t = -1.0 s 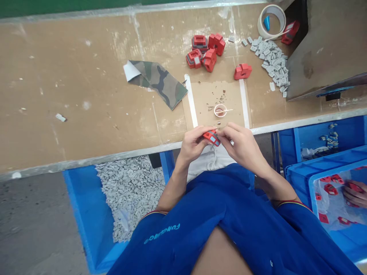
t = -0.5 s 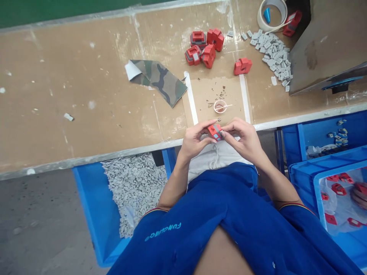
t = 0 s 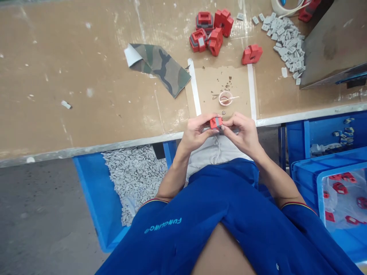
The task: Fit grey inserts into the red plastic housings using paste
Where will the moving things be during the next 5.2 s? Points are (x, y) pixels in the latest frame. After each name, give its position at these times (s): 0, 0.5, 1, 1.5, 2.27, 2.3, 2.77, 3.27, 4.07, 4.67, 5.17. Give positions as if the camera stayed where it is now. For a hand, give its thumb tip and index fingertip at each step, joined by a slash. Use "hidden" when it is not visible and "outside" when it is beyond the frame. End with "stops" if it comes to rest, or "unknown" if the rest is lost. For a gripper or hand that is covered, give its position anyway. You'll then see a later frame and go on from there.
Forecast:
red plastic housing: (216, 123) (218, 123) (217, 123) (216, 123) (217, 124) (216, 125) (283, 122) outside hidden hidden hidden
red plastic housing: (198, 40) (198, 40) (198, 40) (198, 40) (198, 40) (198, 40) (198, 40) (191, 52) (189, 104) (204, 116) (215, 118)
thin paste applicator stick: (232, 99) (232, 99) (232, 99) (232, 99) (232, 99) (232, 99) (232, 99) (232, 99) (231, 98) (231, 93) (235, 105)
left hand: (220, 134)/(221, 117) (221, 136)/(221, 118) (220, 134)/(221, 118) (219, 133)/(222, 118) (218, 133)/(219, 117) (218, 133)/(218, 118) (204, 73)/(205, 52) (190, 63)/(184, 47) (181, 96)/(196, 97) (211, 124)/(205, 112) (220, 124)/(218, 114)
right hand: (220, 126)/(221, 130) (224, 131)/(224, 134) (223, 129)/(226, 135) (221, 130)/(226, 137) (220, 131)/(225, 135) (219, 131)/(225, 134) (288, 130)/(290, 135) outside (234, 98)/(232, 96) (234, 91)/(233, 94) (245, 101)/(247, 105)

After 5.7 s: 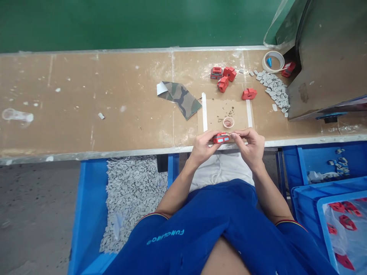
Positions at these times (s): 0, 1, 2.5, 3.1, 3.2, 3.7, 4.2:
red plastic housing: (221, 138) (219, 138) (219, 140) (220, 142) (219, 141) (219, 147) (218, 139)
thin paste applicator stick: (229, 134) (232, 123) stops
small grey insert: hidden hidden (235, 139) (225, 138) (224, 137) (223, 145) (219, 139)
right hand: (232, 134)/(233, 136) (257, 114)/(254, 109) (239, 139)/(235, 135) (226, 139)/(225, 141) (225, 139)/(224, 141) (225, 146)/(223, 147) (223, 143)/(221, 146)

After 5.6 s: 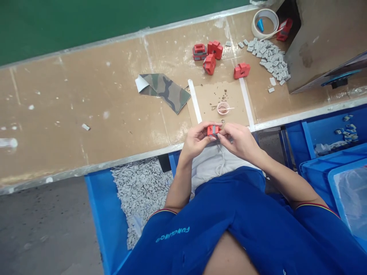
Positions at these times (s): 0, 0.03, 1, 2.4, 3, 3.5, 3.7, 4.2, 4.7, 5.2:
red plastic housing: (213, 130) (214, 130) outside hidden hidden hidden hidden hidden hidden hidden
red plastic housing: (209, 64) (209, 64) hidden (202, 122) (203, 124) (212, 127) stops
thin paste applicator stick: (227, 108) (227, 108) hidden (225, 106) (230, 105) (230, 106) (229, 106) (220, 121) (229, 111) (226, 109)
right hand: (219, 135)/(224, 141) (219, 135)/(224, 141) outside (224, 105)/(221, 107) (236, 101)/(237, 103) (237, 101)/(239, 105) (238, 101)/(240, 105) (226, 122)/(227, 122) (235, 111)/(235, 111) (266, 94)/(259, 92)

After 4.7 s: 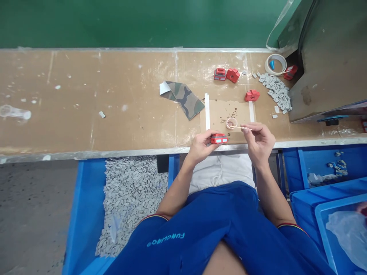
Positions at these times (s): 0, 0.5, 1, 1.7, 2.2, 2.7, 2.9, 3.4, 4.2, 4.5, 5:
right hand: (243, 129)/(243, 129) (270, 120)/(264, 116) (272, 114)/(270, 114) (226, 140)/(225, 141) (225, 140)/(224, 142) (226, 141)/(223, 148) (226, 143)/(224, 149) (228, 143)/(226, 148) (227, 143)/(225, 145) (224, 145)/(224, 149) (225, 147)/(226, 150)

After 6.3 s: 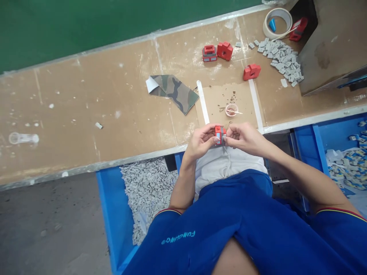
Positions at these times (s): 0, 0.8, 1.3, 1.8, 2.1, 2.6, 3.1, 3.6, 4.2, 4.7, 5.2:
red plastic housing: (220, 135) (218, 132) outside hidden hidden hidden hidden hidden hidden hidden hidden
red plastic housing: (209, 53) (209, 53) (209, 53) (209, 53) (205, 57) (204, 123) (215, 129) stops
thin paste applicator stick: (236, 112) (236, 112) (236, 112) (236, 112) (236, 112) (235, 107) (238, 107) (225, 125) (224, 126) (234, 110) (235, 111)
left hand: (220, 140)/(222, 127) (220, 140)/(221, 129) (215, 134)/(219, 125) (213, 65)/(214, 51) (211, 63)/(212, 52) (209, 125)/(205, 113) (220, 135)/(216, 120) (221, 135)/(218, 126) (221, 136)/(219, 127) (219, 136)/(217, 125) (219, 136)/(216, 124)
right hand: (223, 141)/(227, 143) (221, 140)/(228, 143) outside outside (286, 123)/(281, 122) (238, 105)/(235, 107) (248, 102)/(248, 107) (232, 122)/(234, 125) (229, 124)/(231, 128) (235, 109)/(234, 110) (292, 92)/(284, 88)

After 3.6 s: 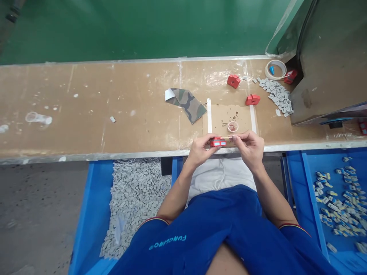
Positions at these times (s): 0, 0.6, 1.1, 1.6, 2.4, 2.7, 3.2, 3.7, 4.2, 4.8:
thin paste applicator stick: (226, 138) (225, 139) (235, 127) stops
small grey insert: hidden hidden hidden hidden hidden (226, 141) (220, 143) (220, 146) (217, 140) (216, 142)
right hand: (233, 136)/(234, 140) (230, 137)/(231, 141) (236, 126)/(235, 127) (285, 121)/(279, 117) (272, 114)/(268, 115) (230, 142)/(226, 142) (220, 142)/(220, 145) (223, 147)/(219, 149) (222, 145)/(220, 145) (220, 146)/(219, 149)

